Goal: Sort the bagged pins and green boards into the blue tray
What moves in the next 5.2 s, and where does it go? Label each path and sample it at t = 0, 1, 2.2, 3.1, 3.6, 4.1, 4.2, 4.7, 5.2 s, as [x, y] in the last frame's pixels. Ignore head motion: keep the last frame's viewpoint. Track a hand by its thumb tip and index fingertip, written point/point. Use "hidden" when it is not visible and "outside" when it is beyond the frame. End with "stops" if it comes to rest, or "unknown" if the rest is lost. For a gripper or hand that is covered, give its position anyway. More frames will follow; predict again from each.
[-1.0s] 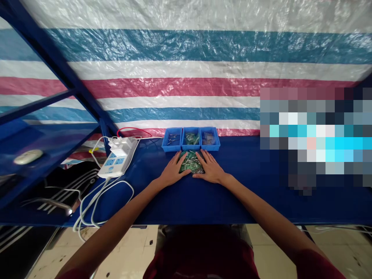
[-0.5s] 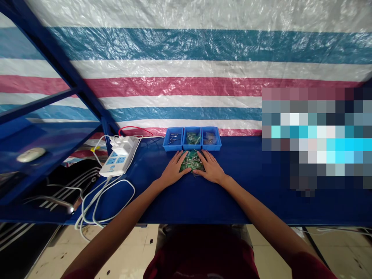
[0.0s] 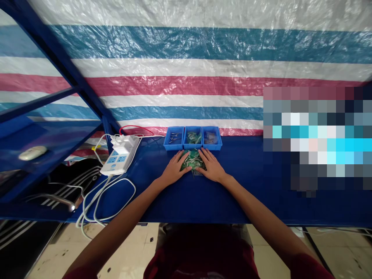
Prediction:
left hand: [191, 167]/[189, 153] [186, 163]/[190, 157] [192, 150]/[193, 148] stops
right hand: [195, 168]/[198, 150] [197, 168]/[197, 152] [196, 148]/[194, 151] [196, 150]/[194, 150] [195, 150]/[195, 155] [196, 149]/[196, 154] [197, 149]/[196, 153] [199, 148]/[195, 145] [194, 152]/[192, 155]

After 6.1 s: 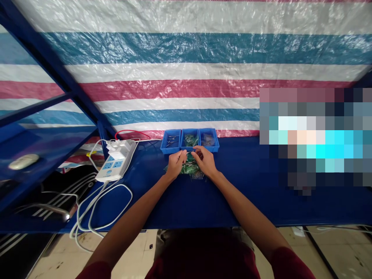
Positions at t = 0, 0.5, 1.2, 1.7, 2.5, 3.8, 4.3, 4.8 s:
left hand: [186, 152]/[184, 163] [188, 154]/[190, 156] [190, 154]/[189, 155] [188, 153]/[187, 153] [187, 153]/[187, 154] [187, 154]/[189, 149] [187, 154]/[189, 150] [186, 150]/[184, 154]
right hand: [192, 153]/[192, 151] [193, 153]/[191, 158] [194, 153]/[191, 152] [194, 153]/[192, 157] [191, 156]/[192, 163] [195, 153]/[191, 154] [192, 155]/[190, 158] [192, 154]/[196, 164]

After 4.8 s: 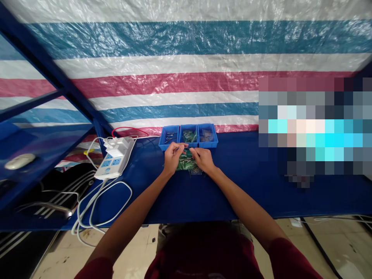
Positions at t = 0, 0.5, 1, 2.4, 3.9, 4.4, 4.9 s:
small dark pin: [187, 147] [189, 148] [189, 149] [183, 155] [187, 151] [190, 148] [189, 148]
left hand: [184, 146]/[182, 150] [186, 149]/[186, 152] [184, 149]/[187, 150] [183, 156]/[183, 157] [185, 149]/[185, 157] [186, 149]/[189, 150] [185, 149]/[189, 150]
right hand: [191, 150]/[195, 159] [193, 148]/[196, 159] [193, 148]/[191, 152] [194, 147]/[191, 152] [191, 150]/[191, 156] [193, 148]/[197, 158] [194, 148]/[191, 151]

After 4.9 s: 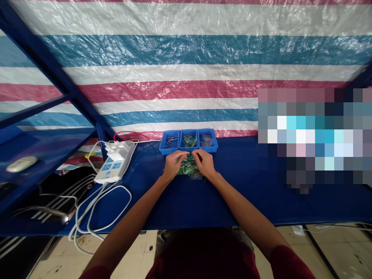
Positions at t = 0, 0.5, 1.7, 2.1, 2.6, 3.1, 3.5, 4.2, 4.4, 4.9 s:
small dark pin: [190, 153] [184, 152] [171, 140] hidden hidden hidden hidden hidden hidden hidden
left hand: [186, 154]/[190, 154] [184, 153]/[186, 152] [171, 142]/[170, 140] [178, 161]/[186, 158] [181, 161]/[185, 160] [179, 154]/[182, 155] [183, 154]/[186, 153] [184, 151]/[179, 147] [182, 149]/[187, 152] [187, 154]/[183, 148]
right hand: [194, 153]/[191, 156] [189, 157]/[188, 158] [192, 155]/[188, 157] [193, 154]/[189, 155] [192, 154]/[189, 156] [193, 153]/[190, 155] [189, 156]/[190, 158] [192, 155]/[188, 149] [194, 153]/[190, 153] [196, 153]/[191, 146]

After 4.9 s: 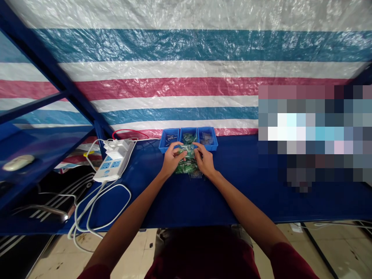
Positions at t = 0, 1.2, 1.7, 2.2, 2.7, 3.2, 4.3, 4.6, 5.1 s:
left hand: [187, 152]/[183, 146] [188, 153]/[187, 152] [186, 150]/[185, 150] [186, 151]/[185, 153] [181, 147]/[186, 151] [187, 153]/[184, 156] [187, 152]/[184, 155] [189, 154]/[186, 155] [187, 153]/[184, 158]
right hand: [196, 151]/[191, 144] [193, 152]/[191, 152] [193, 153]/[188, 152] [193, 153]/[189, 149] [192, 153]/[188, 153] [192, 153]/[191, 152] [192, 150]/[193, 152] [191, 152]/[192, 154] [190, 152]/[191, 155]

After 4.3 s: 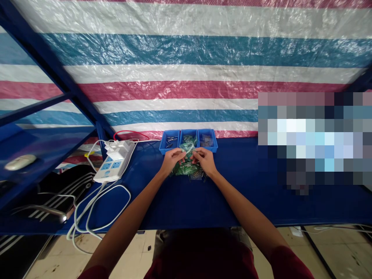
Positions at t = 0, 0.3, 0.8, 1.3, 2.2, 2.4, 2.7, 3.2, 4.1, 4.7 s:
green board in clear bag: [187, 150] [186, 151] [186, 151] [186, 151] [186, 151] [186, 151] [187, 150] [188, 141] stops
left hand: [187, 154]/[184, 156] [189, 156]/[186, 157] [187, 154]/[184, 159] [187, 153]/[184, 160] [186, 153]/[185, 159] [187, 153]/[184, 158] [187, 153]/[185, 155] [185, 143]/[182, 136] [182, 163]/[180, 163] [182, 163]/[181, 164]

